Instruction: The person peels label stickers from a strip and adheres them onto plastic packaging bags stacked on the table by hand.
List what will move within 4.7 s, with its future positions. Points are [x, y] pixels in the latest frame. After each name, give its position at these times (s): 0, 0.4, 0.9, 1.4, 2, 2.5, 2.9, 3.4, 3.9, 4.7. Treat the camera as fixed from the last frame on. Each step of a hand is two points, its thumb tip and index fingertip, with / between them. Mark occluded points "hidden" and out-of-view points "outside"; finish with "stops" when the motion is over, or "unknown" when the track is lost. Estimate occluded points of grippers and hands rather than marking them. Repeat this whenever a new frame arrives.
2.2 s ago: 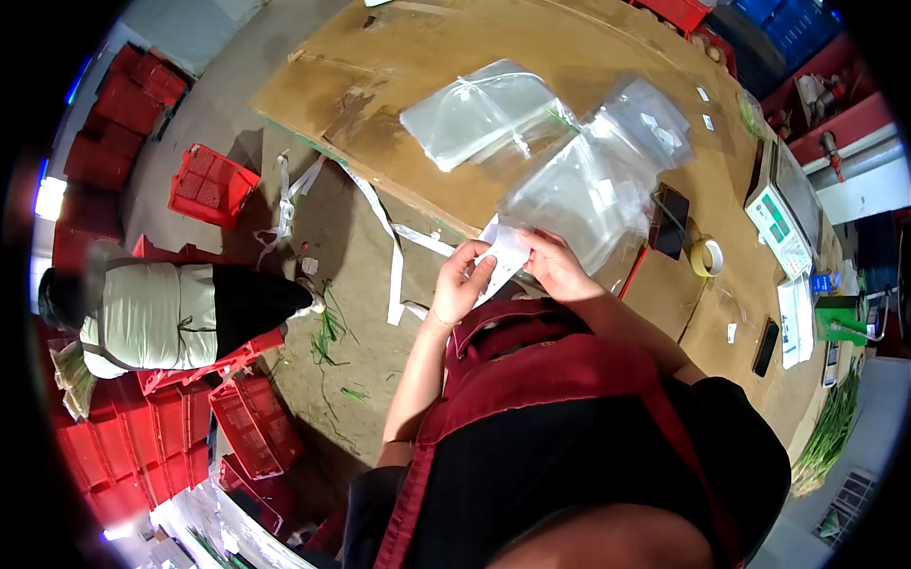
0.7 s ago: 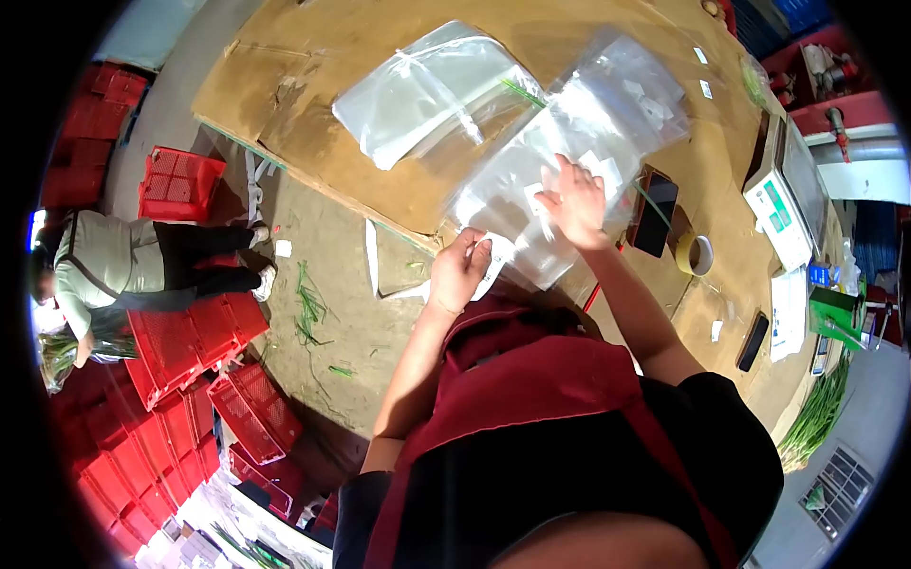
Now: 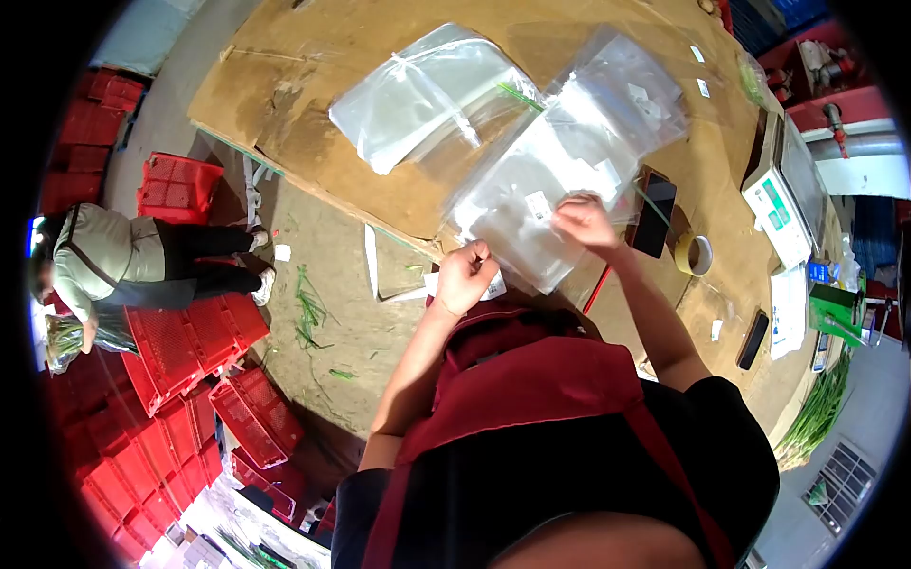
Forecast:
white label sticker strip: [492, 284] [513, 260] [491, 269] [492, 264] [492, 267] [492, 268] [505, 273] [516, 269] [497, 280] [502, 268]
clear plastic bag: hidden [526, 196] [526, 196] [617, 131] hidden hidden hidden hidden hidden hidden
white label sticker: hidden [529, 248] [537, 199] hidden hidden hidden hidden hidden hidden hidden
white label sticker: hidden hidden hidden hidden hidden hidden hidden [527, 252] [538, 198] hidden
left hand: [492, 262]/[487, 267] [519, 266]/[522, 246] [492, 250]/[484, 253] [498, 253]/[494, 246] [493, 250]/[488, 253] [492, 247]/[487, 250] [503, 263]/[502, 257] [518, 258]/[517, 250] [491, 264]/[481, 273] [504, 261]/[495, 258]
right hand: [556, 226]/[557, 220] [547, 243]/[551, 227] [548, 203]/[559, 192] [672, 174]/[675, 166] [546, 203]/[564, 173] [653, 167]/[652, 175] [560, 237]/[561, 229] [529, 262]/[531, 252] [543, 243]/[547, 210] [523, 232]/[530, 228]

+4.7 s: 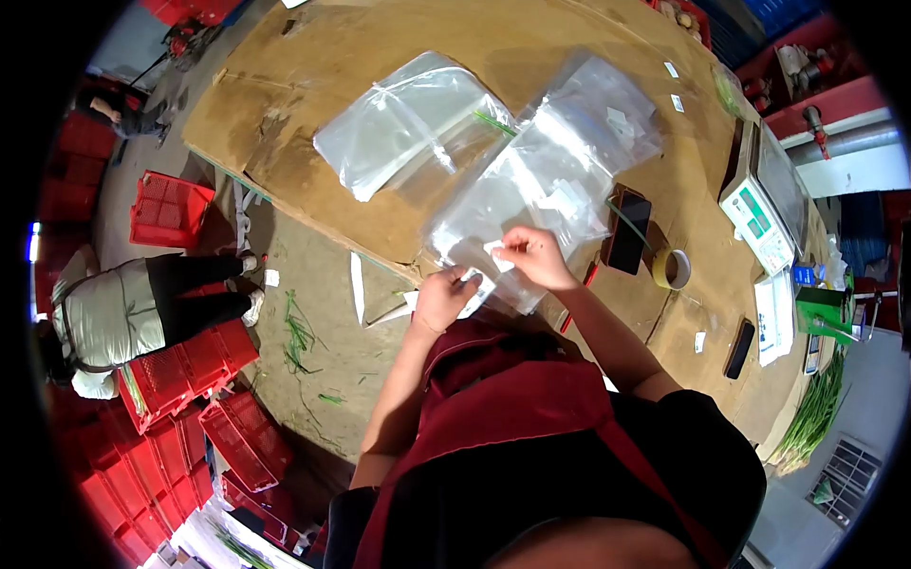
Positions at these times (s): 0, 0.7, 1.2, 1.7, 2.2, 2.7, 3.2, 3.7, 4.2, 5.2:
white label sticker strip: [477, 290] [479, 292] [479, 293] [499, 277] [482, 291] [482, 306] [468, 311] [496, 280] [451, 300] [464, 296]
clear plastic bag: [495, 228] [495, 228] [495, 228] [495, 228] [495, 228] [495, 228] [512, 219] hidden hidden hidden
white label sticker: [500, 255] [508, 224] [508, 224] [508, 224] [508, 224] [508, 224] hidden hidden hidden hidden
white label sticker: hidden hidden hidden hidden hidden hidden hidden [496, 268] [502, 225] hidden
left hand: [478, 283]/[471, 281] [478, 286]/[475, 284] [478, 289]/[475, 285] [499, 288]/[500, 269] [481, 281]/[472, 282] [483, 290]/[472, 291] [473, 294]/[464, 296] [498, 286]/[499, 267] [450, 278]/[433, 286] [463, 280]/[458, 281]
right hand: [496, 254]/[503, 251] [590, 247]/[603, 252] [578, 238]/[583, 241] [548, 250]/[550, 232] [570, 198]/[585, 193] [528, 251]/[536, 245] [547, 238]/[544, 237] [501, 275]/[507, 269] [511, 255]/[510, 235] [509, 229]/[524, 204]

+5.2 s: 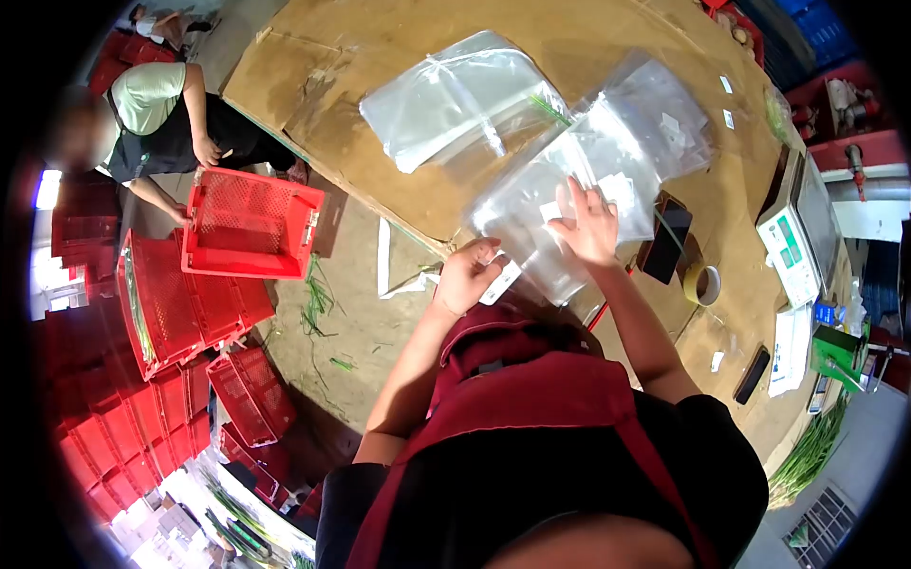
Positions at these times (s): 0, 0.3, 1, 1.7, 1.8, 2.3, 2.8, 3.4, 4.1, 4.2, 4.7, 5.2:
white label sticker strip: [500, 282] [516, 281] [524, 269] [509, 283] [510, 281] [506, 277] [493, 289] [506, 289] [509, 292] [508, 293] [526, 267] [505, 280]
clear plastic bag: hidden hidden [544, 212] [544, 212] [544, 212] [622, 165] [631, 157] [631, 157] hidden hidden hidden hidden
white label sticker: hidden hidden [538, 259] [559, 213] [559, 213] hidden hidden hidden hidden hidden hidden hidden
left hand: [501, 265]/[495, 266] [522, 269]/[512, 274] [535, 274]/[541, 260] [511, 277]/[505, 273] [514, 277]/[507, 273] [505, 269]/[506, 265] [502, 270]/[498, 276] [514, 272]/[509, 277] [519, 277]/[508, 277] [518, 278]/[508, 278] [531, 277]/[535, 262] [512, 265]/[510, 262]
right hand: [553, 220]/[571, 197] [562, 240]/[568, 239] [549, 269]/[549, 261] [553, 238]/[582, 196] [550, 240]/[577, 191] [659, 194]/[651, 189] [677, 194]/[672, 191] [646, 213]/[642, 192] [573, 241]/[579, 236] [585, 234]/[587, 231] [649, 219]/[657, 207] [560, 219]/[577, 204]

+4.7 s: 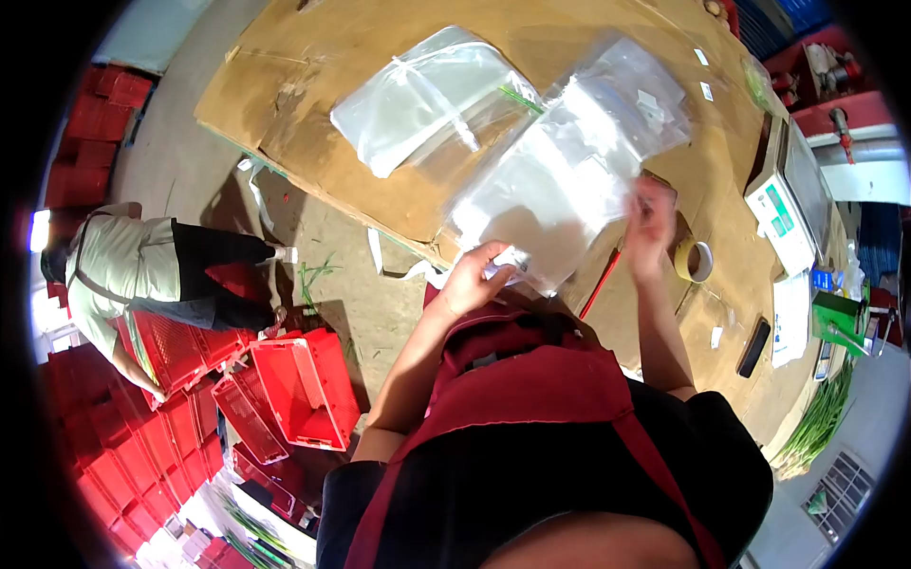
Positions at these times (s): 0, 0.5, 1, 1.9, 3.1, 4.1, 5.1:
white label sticker strip: [508, 262] [489, 276] [484, 268] [494, 281] [490, 279] [488, 275] [496, 278]
clear plastic bag: [524, 206] [524, 206] [591, 146] hidden hidden hidden hidden
left hand: [514, 270]/[517, 255] [494, 261]/[492, 257] [483, 259]/[479, 255] [493, 262]/[488, 267] [493, 265]/[487, 265] [489, 261]/[487, 257] [501, 262]/[496, 257]
right hand: [630, 200]/[637, 188] [540, 208]/[557, 192] [651, 166]/[652, 161] [544, 231]/[548, 226] [540, 240]/[546, 230] [536, 217]/[547, 207] [543, 269]/[552, 253]

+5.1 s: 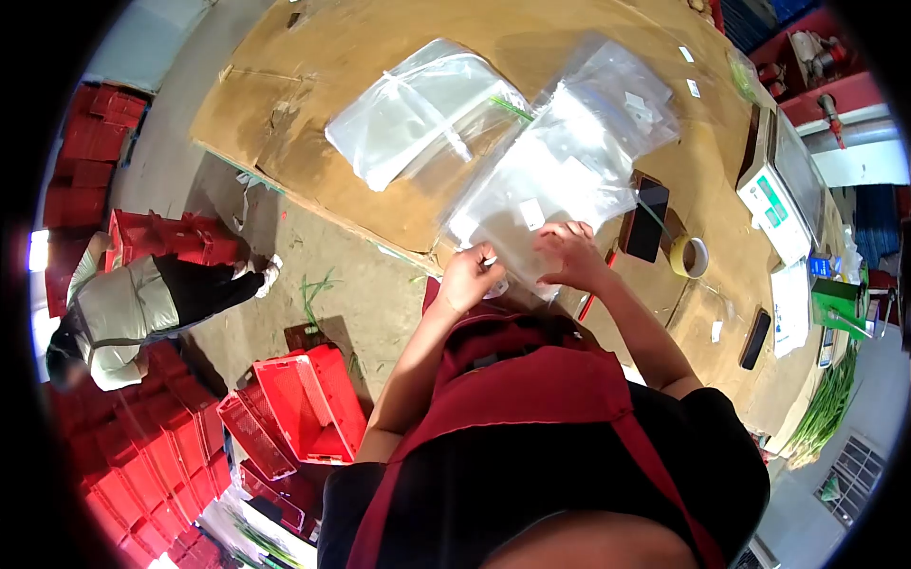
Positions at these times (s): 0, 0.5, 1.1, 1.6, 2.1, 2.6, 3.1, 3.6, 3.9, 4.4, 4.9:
white label sticker strip: [494, 284] [491, 288] [486, 295] [503, 268] [484, 282] [495, 270] [484, 275] [477, 285] [473, 291] [487, 279] [489, 288]
clear plastic bag: [521, 211] [525, 210] [580, 162] hidden hidden hidden hidden hidden hidden hidden hidden
clear plastic bag: hidden hidden [519, 213] [519, 213] [519, 213] [552, 201] hidden hidden hidden hidden hidden
clear plastic bag: hidden hidden hidden hidden hidden hidden [518, 214] [521, 215] [567, 167] hidden hidden
white label sticker: hidden hidden hidden [517, 252] [530, 214] [572, 219] hidden hidden hidden hidden hidden
white label sticker: hidden hidden hidden hidden hidden hidden hidden hidden hidden [511, 233] [535, 213]
left hand: [498, 268]/[493, 264] [494, 272]/[486, 272] [491, 271]/[484, 277] [513, 267]/[516, 260] [482, 269]/[482, 269] [495, 273]/[496, 260] [477, 267]/[472, 272] [474, 269]/[474, 272] [473, 267]/[472, 275] [484, 268]/[482, 263] [491, 273]/[487, 274]
right hand: [539, 274]/[548, 257] [559, 239]/[563, 238] [607, 206]/[611, 213] [524, 259]/[530, 254] [536, 242]/[542, 236] [553, 226]/[556, 210] [529, 223]/[535, 188] [535, 238]/[539, 231] [600, 183]/[599, 174] [518, 239]/[527, 237] [539, 239]/[545, 226]

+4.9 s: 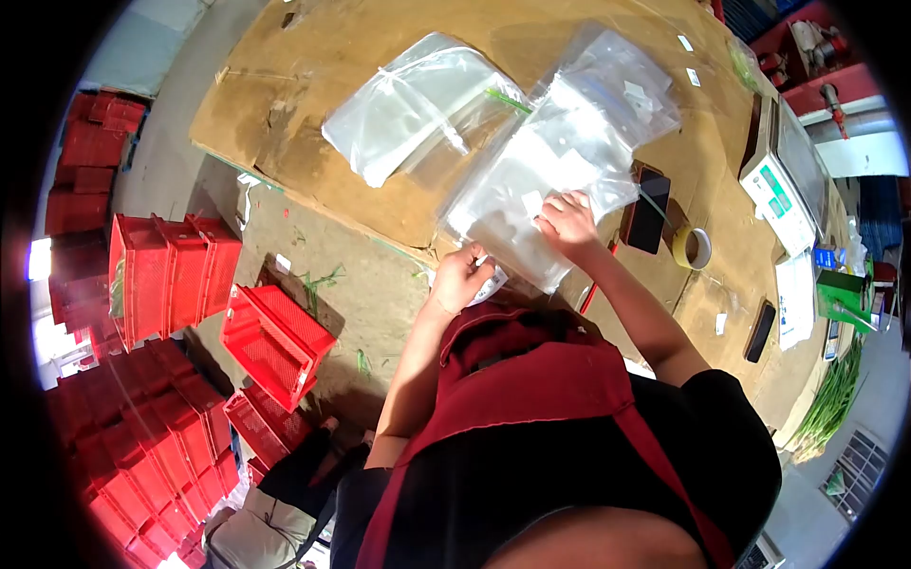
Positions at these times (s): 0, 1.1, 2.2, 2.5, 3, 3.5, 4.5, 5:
white label sticker strip: [488, 282] [486, 291] [493, 257] [484, 275] [491, 279] [498, 265] [495, 262] [477, 284]
white label sticker: hidden hidden [502, 245] [522, 211] [530, 204] hidden hidden hidden
white label sticker: hidden hidden hidden hidden hidden [506, 250] [506, 248] [524, 206]
left hand: [489, 266]/[486, 267] [493, 274]/[480, 276] [498, 261]/[496, 247] [488, 258]/[482, 258] [491, 260]/[487, 266] [504, 267]/[506, 257] [507, 261]/[505, 250] [476, 268]/[470, 269]
right hand: [538, 231]/[544, 218] [544, 234]/[546, 231] [516, 246]/[514, 236] [529, 221]/[541, 215] [541, 224]/[544, 219] [512, 260]/[521, 257] [514, 256]/[519, 248] [526, 245]/[532, 229]

